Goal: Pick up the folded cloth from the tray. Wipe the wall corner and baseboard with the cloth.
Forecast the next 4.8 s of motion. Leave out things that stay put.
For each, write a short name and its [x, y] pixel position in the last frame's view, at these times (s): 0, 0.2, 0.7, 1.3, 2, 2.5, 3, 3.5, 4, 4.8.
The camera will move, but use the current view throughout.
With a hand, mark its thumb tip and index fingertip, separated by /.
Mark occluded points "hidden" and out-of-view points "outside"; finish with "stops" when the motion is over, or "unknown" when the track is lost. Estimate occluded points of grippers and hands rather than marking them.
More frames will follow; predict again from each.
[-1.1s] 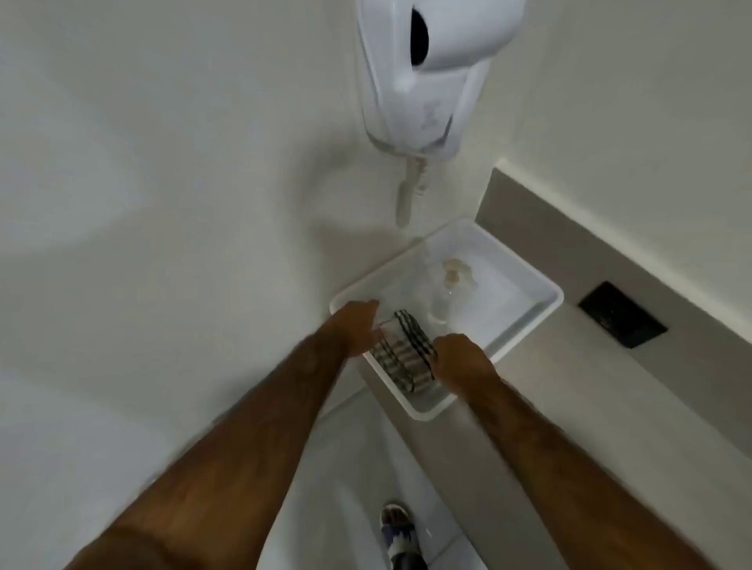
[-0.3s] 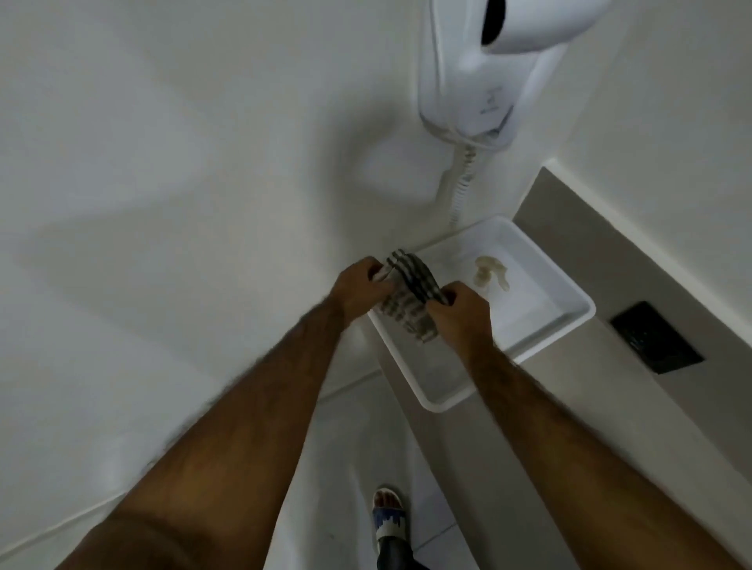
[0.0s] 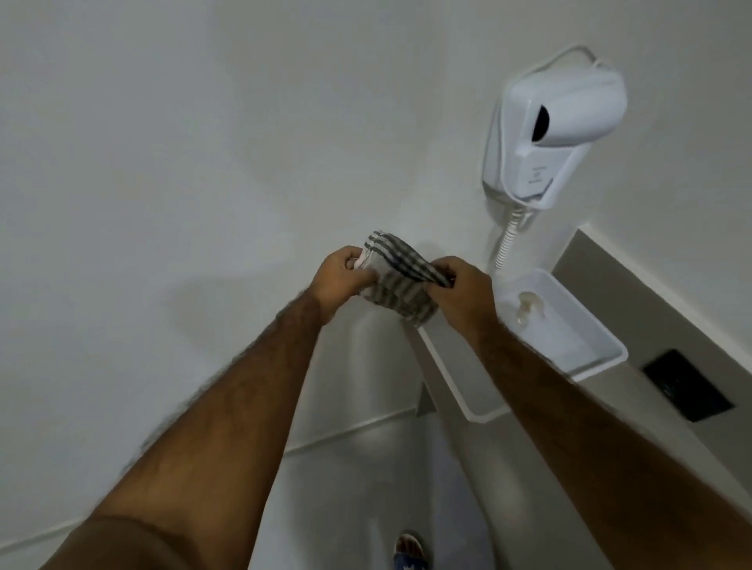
folded plaid cloth: [399, 277] [337, 269] [93, 325] [184, 425] [250, 482] [244, 485] [270, 467] [286, 462] [306, 452] [275, 465]
left hand: [375, 281]/[371, 271] [310, 280]/[306, 269] [51, 347]/[57, 322] [163, 435]/[163, 432] [249, 484]/[242, 479] [242, 486]/[234, 486] [270, 473]/[266, 464] [283, 460]/[280, 457] [290, 450]/[296, 447] [274, 463]/[273, 465]
right hand: [432, 287]/[432, 273] [370, 272]/[377, 253] [141, 301]/[142, 278] [210, 411]/[212, 401] [248, 454]/[246, 450] [242, 434]/[228, 427] [240, 435]/[227, 427] [241, 433]/[227, 427] [257, 430]/[244, 426] [261, 430]/[249, 423]

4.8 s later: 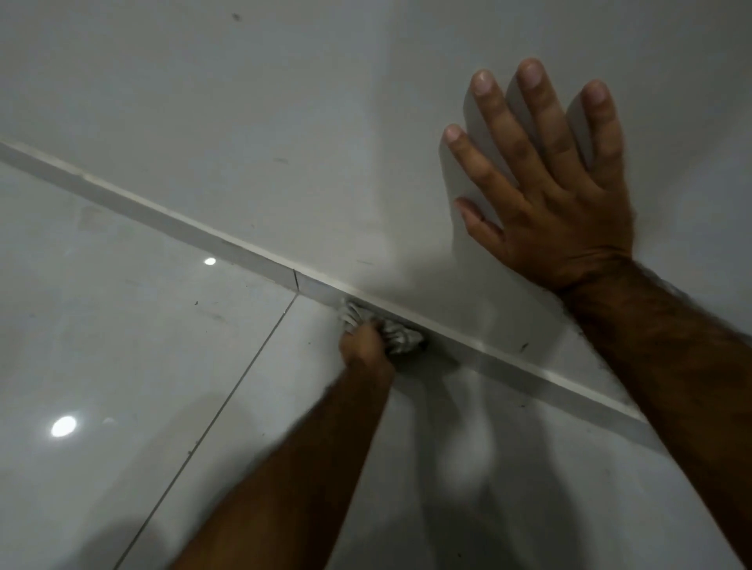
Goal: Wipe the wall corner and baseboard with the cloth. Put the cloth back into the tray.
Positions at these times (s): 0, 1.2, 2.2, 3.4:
left hand: [382, 328]/[382, 328] [381, 318]/[384, 312] unknown
right hand: [481, 183]/[480, 108] [456, 209]/[467, 128] unknown

